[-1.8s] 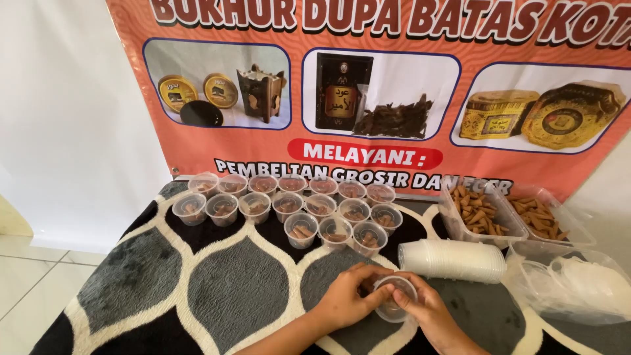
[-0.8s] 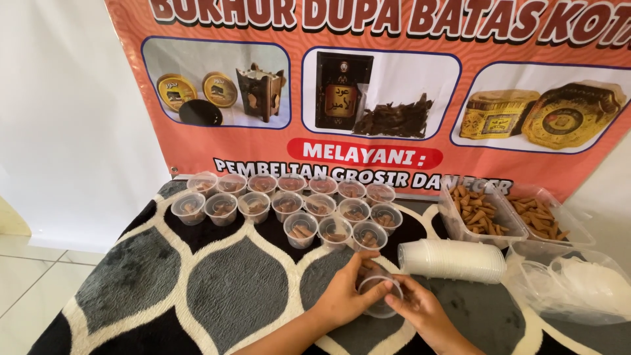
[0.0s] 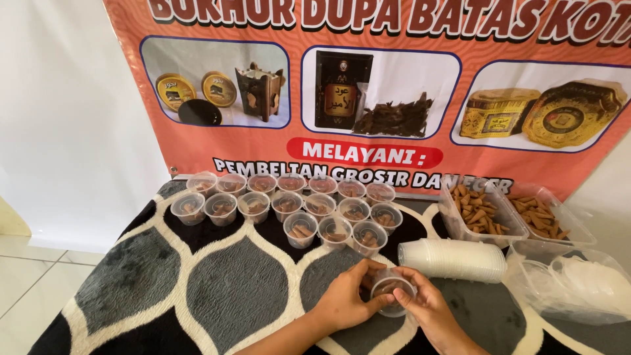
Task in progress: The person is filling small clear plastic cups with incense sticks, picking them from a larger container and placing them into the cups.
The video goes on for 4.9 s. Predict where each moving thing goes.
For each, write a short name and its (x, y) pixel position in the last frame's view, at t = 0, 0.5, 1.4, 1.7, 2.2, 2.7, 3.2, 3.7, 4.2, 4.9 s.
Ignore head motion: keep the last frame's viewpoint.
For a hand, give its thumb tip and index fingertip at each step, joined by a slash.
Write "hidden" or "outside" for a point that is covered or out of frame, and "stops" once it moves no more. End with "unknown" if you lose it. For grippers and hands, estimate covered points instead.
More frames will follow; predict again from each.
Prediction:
lidded clear cup of incense cones: (392, 295) (394, 294) (388, 293) (393, 290) (392, 294) (395, 285) (370, 316) (307, 299) (255, 248) (265, 231)
left hand: (394, 298)/(386, 270) (395, 297)/(386, 269) (387, 285)/(388, 263) (393, 291)/(386, 260) (389, 295)/(386, 269) (399, 325)/(392, 261) (355, 350)/(378, 304) (296, 331)/(320, 311) (256, 275)/(256, 248) (272, 254)/(251, 240)
right hand: (397, 285)/(391, 270) (399, 282)/(392, 272) (393, 287)/(390, 268) (399, 281)/(394, 268) (396, 285)/(392, 275) (398, 279)/(392, 272) (382, 299)/(388, 319) (381, 300)/(382, 317) stops

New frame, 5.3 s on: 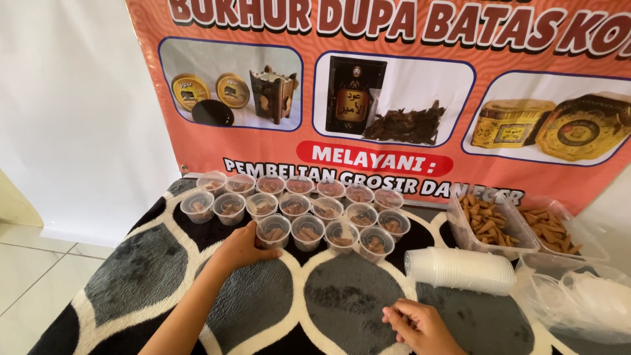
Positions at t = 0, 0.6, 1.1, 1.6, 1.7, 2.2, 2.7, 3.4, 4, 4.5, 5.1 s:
small clear plastic cup: hidden hidden hidden hidden hidden (415, 267) (416, 292) (389, 303) stops
brown incense cone: hidden hidden hidden hidden hidden hidden hidden hidden hidden (475, 219) (393, 299)
left hand: (282, 256)/(259, 242) (262, 285)/(241, 281) (372, 323)/(349, 320) (418, 296)/(417, 264) (424, 292)/(425, 252) (415, 284)/(420, 250) (420, 307)/(411, 270) (391, 330)/(384, 283) (390, 323)/(385, 282) (394, 326)/(385, 285) (393, 326)/(390, 279)
right hand: (386, 311)/(384, 327) (386, 311)/(389, 328) (392, 310)/(384, 310) (448, 275)/(441, 252) (444, 279)/(437, 256) (441, 278)/(435, 258) (442, 276)/(435, 261) (445, 252)/(442, 235) (481, 228)/(474, 214) (481, 221)/(481, 220) (404, 306)/(400, 307)

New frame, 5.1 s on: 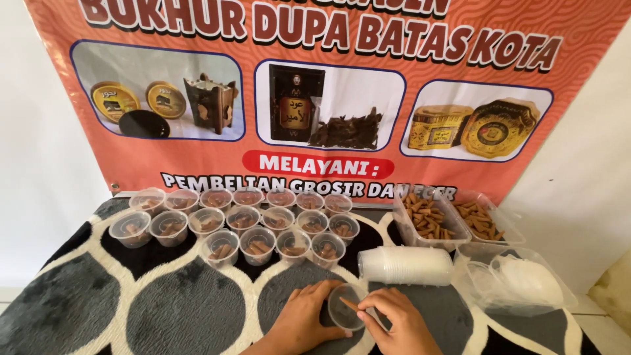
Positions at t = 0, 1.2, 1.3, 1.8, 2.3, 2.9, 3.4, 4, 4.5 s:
brown incense cone: (349, 304) (340, 312) (340, 311) (339, 310) (344, 315) stops
brown incense cone: hidden hidden hidden hidden hidden hidden (431, 234) (398, 259) (348, 306)
right hand: (360, 310)/(357, 311) (350, 323)/(342, 322) (351, 324)/(343, 322) (354, 326)/(343, 317) (437, 243)/(430, 224) (438, 243)/(426, 241) (443, 246)/(425, 231) (407, 264)/(396, 265) (363, 316)/(349, 320)

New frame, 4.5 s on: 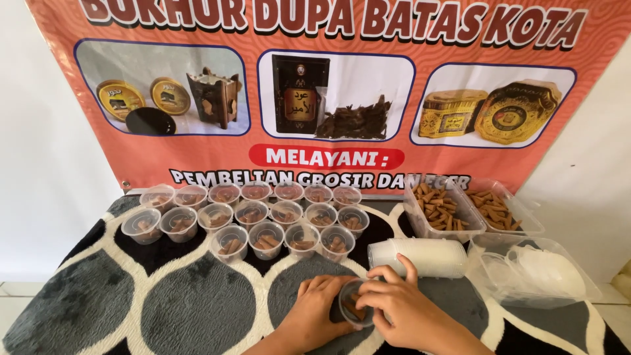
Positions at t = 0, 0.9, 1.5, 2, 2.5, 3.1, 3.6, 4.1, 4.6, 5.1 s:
brown incense cone: hidden hidden hidden hidden hidden (438, 224) (410, 239) (373, 292) hidden hidden
right hand: (371, 308)/(358, 313) (362, 311)/(351, 313) (453, 208)/(443, 204) (434, 215)/(424, 220) (437, 213)/(425, 216) (434, 222)/(431, 221) (416, 244)/(409, 238) (366, 300)/(361, 295) (356, 309)/(351, 307) (361, 303)/(352, 305)

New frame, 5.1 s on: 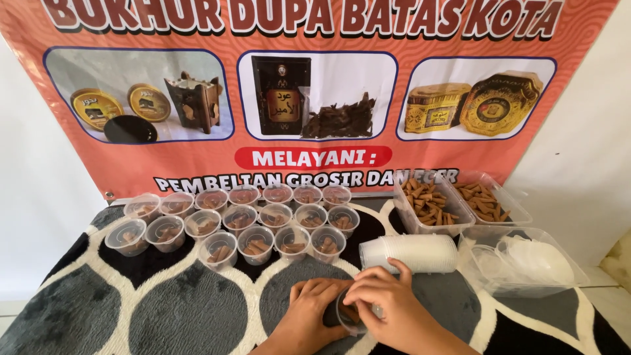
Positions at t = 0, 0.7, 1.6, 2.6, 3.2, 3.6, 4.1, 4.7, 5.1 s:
right hand: (353, 303)/(344, 305) (440, 215)/(428, 209) (457, 220)/(433, 218) (378, 300)/(352, 306) (371, 309)/(349, 317) (372, 306)/(351, 321) (454, 222)/(434, 212) (424, 214)/(419, 224) (424, 220)/(428, 236)

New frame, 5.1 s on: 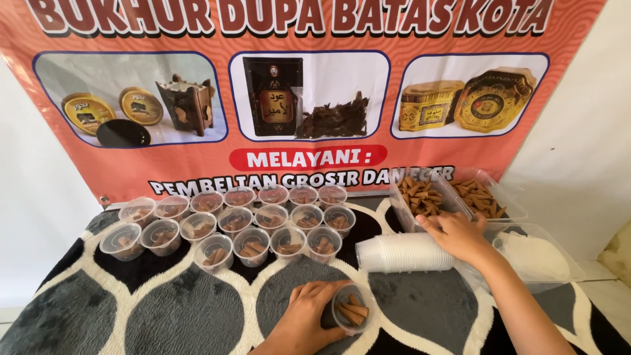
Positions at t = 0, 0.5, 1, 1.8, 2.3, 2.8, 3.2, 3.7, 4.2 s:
brown incense cone: hidden (424, 216) (360, 274) (350, 301) stops
round clear plastic lid: hidden hidden hidden hidden (525, 252) (522, 254) (533, 249) (520, 238) (532, 235)
right hand: (420, 218)/(425, 233) (422, 219)/(422, 220) (361, 283)/(357, 286) (435, 245)/(423, 233) (524, 262)/(554, 274) (527, 264)/(539, 258) (542, 247)/(534, 237) (534, 234)/(535, 236) (543, 228)/(546, 242)

